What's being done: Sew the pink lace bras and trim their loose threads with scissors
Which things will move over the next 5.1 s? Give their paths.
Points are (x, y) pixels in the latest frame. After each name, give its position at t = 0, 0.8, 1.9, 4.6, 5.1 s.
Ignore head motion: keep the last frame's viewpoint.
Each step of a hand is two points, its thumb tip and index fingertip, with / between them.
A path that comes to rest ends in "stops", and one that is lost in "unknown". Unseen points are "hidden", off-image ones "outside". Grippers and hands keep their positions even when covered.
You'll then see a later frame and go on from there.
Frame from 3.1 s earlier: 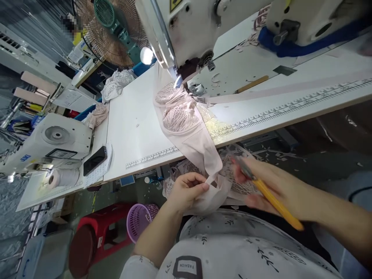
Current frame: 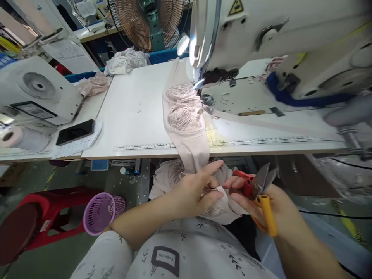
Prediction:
red and yellow handled scissors: (259, 195) (255, 180) (231, 203) (232, 203) (240, 212)
pink lace bra: (221, 205) (224, 202) (198, 200) (196, 199) (199, 202)
left hand: (222, 195)/(228, 164) (229, 185)/(221, 188) (186, 174)/(183, 176) (176, 188)/(181, 185) (180, 186)/(180, 187)
right hand: (235, 197)/(240, 194) (231, 181)/(231, 179) (213, 201)/(218, 200) (219, 201)/(227, 203) (222, 206)/(220, 210)

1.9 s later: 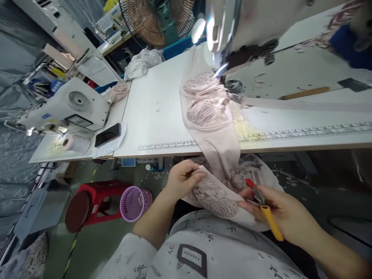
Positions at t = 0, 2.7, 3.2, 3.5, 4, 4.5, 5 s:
red and yellow handled scissors: (263, 206) (265, 206) (275, 217) (287, 212) (301, 189) (292, 177) (289, 208)
pink lace bra: (220, 200) (218, 199) (222, 203) (235, 212) (250, 209) (248, 206) (237, 206)
left hand: (204, 172)/(202, 174) (195, 187)/(200, 184) (199, 185)/(199, 186) (211, 182)/(202, 169) (246, 189)/(242, 167) (252, 186)/(245, 190) (246, 185)/(235, 190)
right hand: (238, 203)/(245, 201) (246, 202)/(257, 205) (251, 209)/(249, 212) (256, 217)/(248, 210) (258, 190)/(257, 180) (244, 180)/(257, 180) (279, 220)/(283, 217)

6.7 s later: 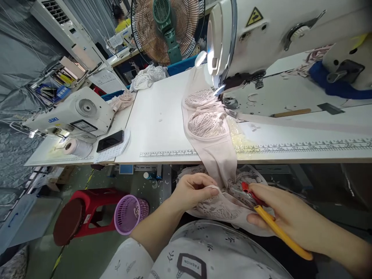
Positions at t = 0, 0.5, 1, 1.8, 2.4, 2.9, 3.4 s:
red and yellow handled scissors: (262, 212) (258, 212) (299, 227) (308, 237) (305, 222) (312, 226) (293, 225)
pink lace bra: (224, 208) (216, 207) (216, 209) (201, 217) (249, 217) (274, 213) (270, 207)
left hand: (221, 193)/(215, 194) (198, 183)/(197, 186) (174, 183)/(173, 184) (155, 183)/(151, 180) (270, 210)/(262, 211) (280, 200)/(268, 201) (271, 192)/(259, 192)
right hand: (244, 211)/(258, 210) (243, 208)/(256, 211) (279, 216)/(277, 219) (276, 224)/(283, 228) (276, 209)/(285, 215) (283, 222)/(305, 221) (274, 224)/(297, 230)

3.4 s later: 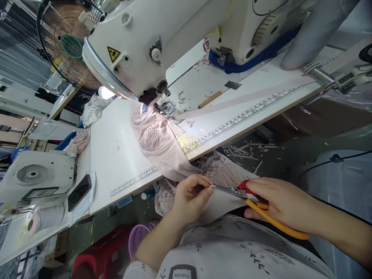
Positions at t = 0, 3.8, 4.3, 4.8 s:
red and yellow handled scissors: (251, 201) (235, 195) (208, 211) (213, 227)
pink lace bra: (154, 135) (190, 203) (183, 214) (185, 239)
pink lace bra: hidden (128, 115) (134, 116) (137, 133)
left hand: (213, 189)/(208, 192) (158, 212)/(170, 197) (166, 235)/(168, 219) (160, 263)/(165, 255)
right hand: (238, 209)/(256, 204) (212, 201)/(213, 189) (208, 215)/(209, 220) (211, 225)/(211, 230)

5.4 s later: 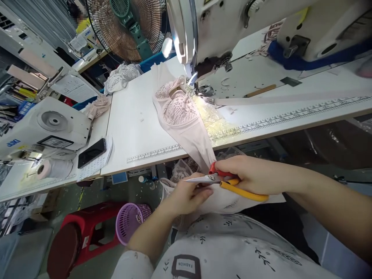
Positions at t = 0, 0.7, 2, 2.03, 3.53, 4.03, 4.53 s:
red and yellow handled scissors: (224, 182) (224, 168) (271, 218) (269, 216) (282, 188) (266, 192) (253, 195)
pink lace bra: (212, 200) (220, 196) (224, 198) (224, 198) (233, 199) (228, 190) (223, 191)
left hand: (208, 190)/(209, 186) (217, 183)/(207, 184) (218, 176)/(208, 184) (219, 176)/(208, 184) (228, 187)/(224, 181) (199, 187)/(204, 185) (217, 194)/(217, 194)
right hand: (226, 182)/(232, 180) (225, 173)/(236, 168) (246, 210)/(258, 218) (245, 210)/(257, 217) (251, 187)/(248, 173) unknown

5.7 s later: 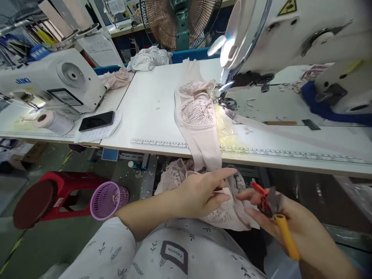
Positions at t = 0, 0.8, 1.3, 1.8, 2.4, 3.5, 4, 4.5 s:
red and yellow handled scissors: (276, 213) (284, 224) (289, 231) (265, 211) hidden hidden (237, 234) (231, 220)
pink lace bra: (224, 208) (229, 210) (228, 210) (219, 199) (213, 198) (214, 197) (207, 198) (202, 197)
left hand: (228, 198)/(238, 175) (231, 195)/(225, 198) (228, 193)/(229, 200) (216, 186)/(211, 191) (200, 181)/(200, 182) (194, 193)/(198, 193) (184, 193)/(174, 198) (181, 194)/(181, 198)

